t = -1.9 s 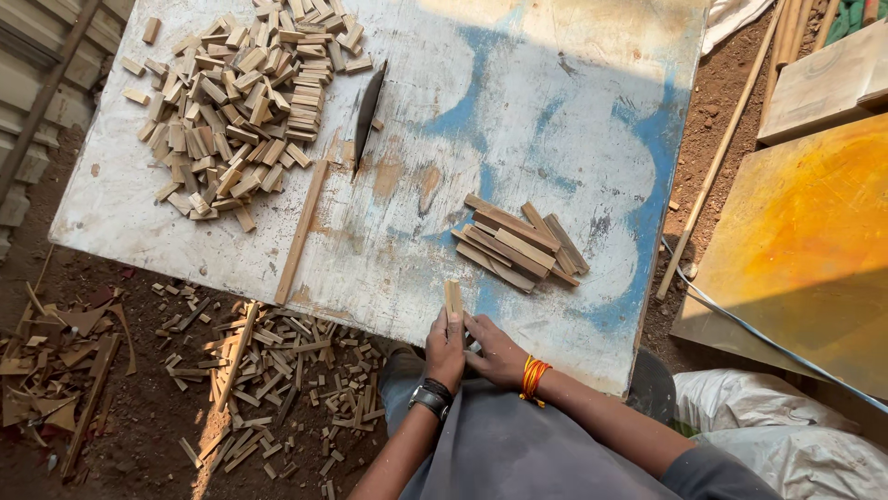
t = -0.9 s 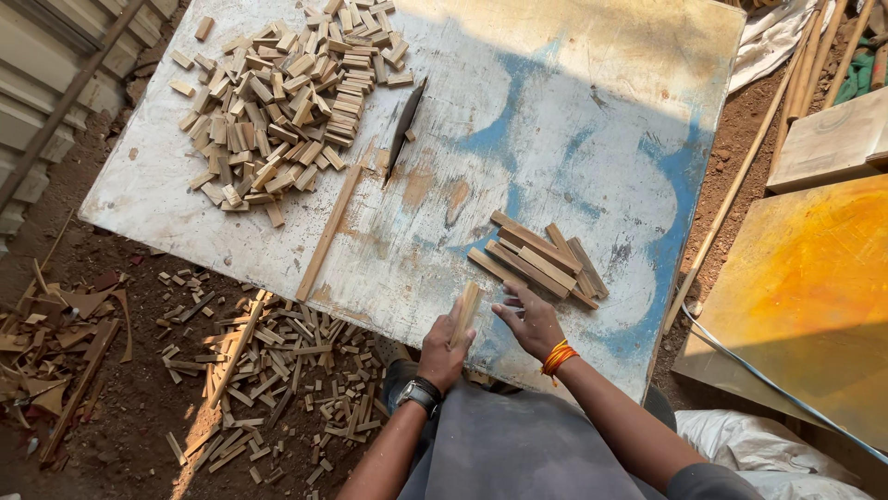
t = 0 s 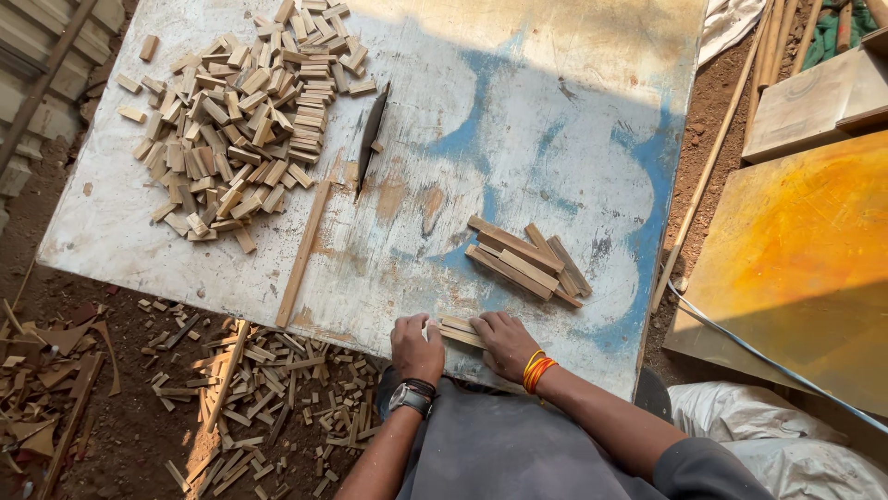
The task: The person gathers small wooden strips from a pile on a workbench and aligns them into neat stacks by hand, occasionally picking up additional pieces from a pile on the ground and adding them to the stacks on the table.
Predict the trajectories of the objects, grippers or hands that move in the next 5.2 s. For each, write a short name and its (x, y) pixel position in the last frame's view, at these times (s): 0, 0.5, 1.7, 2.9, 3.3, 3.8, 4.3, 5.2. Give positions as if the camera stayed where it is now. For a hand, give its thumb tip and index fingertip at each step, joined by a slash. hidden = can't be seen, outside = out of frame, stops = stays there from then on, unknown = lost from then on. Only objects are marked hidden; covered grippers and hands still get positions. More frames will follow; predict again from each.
bundle of wooden strips: (461, 332) (493, 351) (491, 351) (501, 341) (499, 343) (497, 341) (508, 347) (516, 341)
thin wooden strip: (506, 272) (525, 289) (503, 316) hidden hidden hidden hidden hidden
pale wooden strip: (529, 269) (529, 269) (529, 269) (500, 293) hidden hidden hidden hidden
flat wooden strip: hidden hidden hidden (509, 259) (521, 263) (490, 267) (532, 274) hidden
light brown wooden strip: hidden hidden hidden hidden (548, 286) (548, 286) (548, 286) (525, 284)
left hand: (442, 321)/(437, 314) (483, 298)/(490, 287) (462, 318)/(474, 308) (474, 314)/(483, 300) (479, 272)/(489, 257) (459, 291)/(464, 286) (505, 316)/(504, 298) (483, 369)/(492, 313)
right hand: (487, 354)/(473, 320) (502, 354)/(511, 315) (503, 361)/(494, 332) (508, 322)/(532, 275) (501, 368)/(501, 316) (501, 370)/(504, 315) (515, 302)/(520, 285) (527, 296)/(526, 270)

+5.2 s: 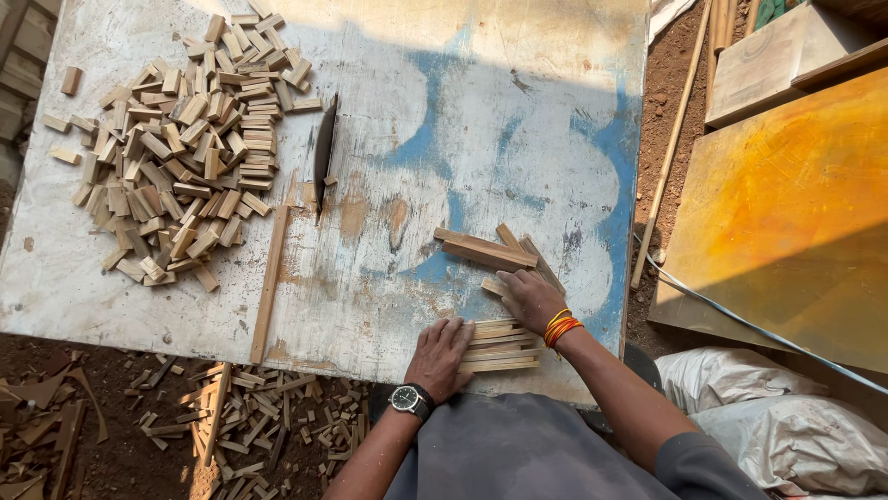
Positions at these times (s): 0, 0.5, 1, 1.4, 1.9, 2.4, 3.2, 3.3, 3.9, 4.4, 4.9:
bundle of wooden strips: (498, 346) (495, 343) (470, 340) (325, 305) (299, 301) (315, 302) stops
light brown wooden strip: (499, 289) (484, 310) hidden hidden hidden hidden hidden hidden hidden hidden hidden
left hand: (469, 376)/(471, 320) (472, 373)/(455, 308) (446, 371)/(445, 306) (312, 339)/(307, 270) (292, 333)/(293, 264) (281, 329)/(290, 264) stops
right hand: (505, 298)/(501, 271) (499, 310)/(499, 304) (490, 371)/(472, 307) (356, 337)/(343, 278) (308, 332)/(308, 280) (342, 313)/(363, 285) (345, 325)/(359, 311) (347, 328)/(359, 312) (353, 328)/(381, 307) (342, 332)/(358, 314) (342, 325)/(372, 298)

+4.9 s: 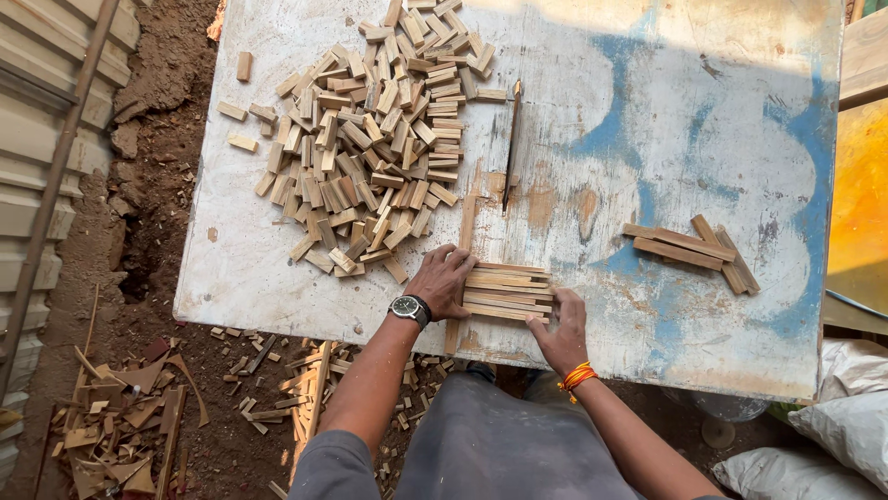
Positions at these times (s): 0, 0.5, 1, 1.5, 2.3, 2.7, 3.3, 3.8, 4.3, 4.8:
bundle of wooden strips: (505, 292) (500, 291) (505, 264) (511, 224) (513, 199) (514, 185) (532, 180) (494, 284) (487, 279) (484, 277)
bunch of cut wooden blocks: hidden hidden hidden hidden hidden hidden (462, 106) (390, 111) stops
left hand: (465, 319)/(474, 258) (465, 319)/(473, 258) (470, 294)/(476, 231) (474, 254)/(481, 192) (477, 228)/(484, 167) (479, 215)/(487, 152) (466, 153)/(433, 93) (477, 327)/(479, 248) (465, 305)/(475, 245) (472, 309)/(474, 241)
right hand: (531, 317)/(556, 290) (519, 325)/(530, 275) (527, 298)/(536, 242) (534, 258)/(540, 201) (534, 233)/(541, 178) (536, 220)/(543, 165) (537, 214)/(546, 164) (507, 314)/(508, 265) (491, 307)/(501, 257) (490, 306)/(496, 254)

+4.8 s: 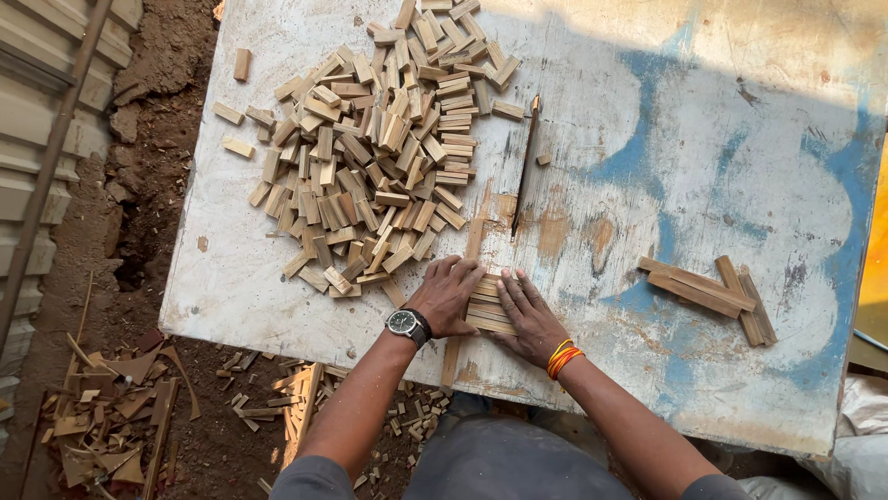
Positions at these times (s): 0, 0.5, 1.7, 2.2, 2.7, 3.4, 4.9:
bundle of wooden strips: (487, 304) (487, 305) (506, 240) (509, 225) (512, 208) (508, 180) (419, 462)
left hand: (473, 337)/(479, 266) (473, 333)/(481, 267) (480, 270)/(490, 204) (481, 258)/(493, 189) (484, 242)/(496, 172) (490, 211)/(492, 143) (456, 475)/(375, 468)
right hand: (491, 334)/(501, 281) (490, 335)/(500, 281) (533, 279)/(541, 234) (537, 263)/(542, 219) (538, 246)/(544, 204) (549, 229)/(547, 199) (514, 442)/(491, 426)

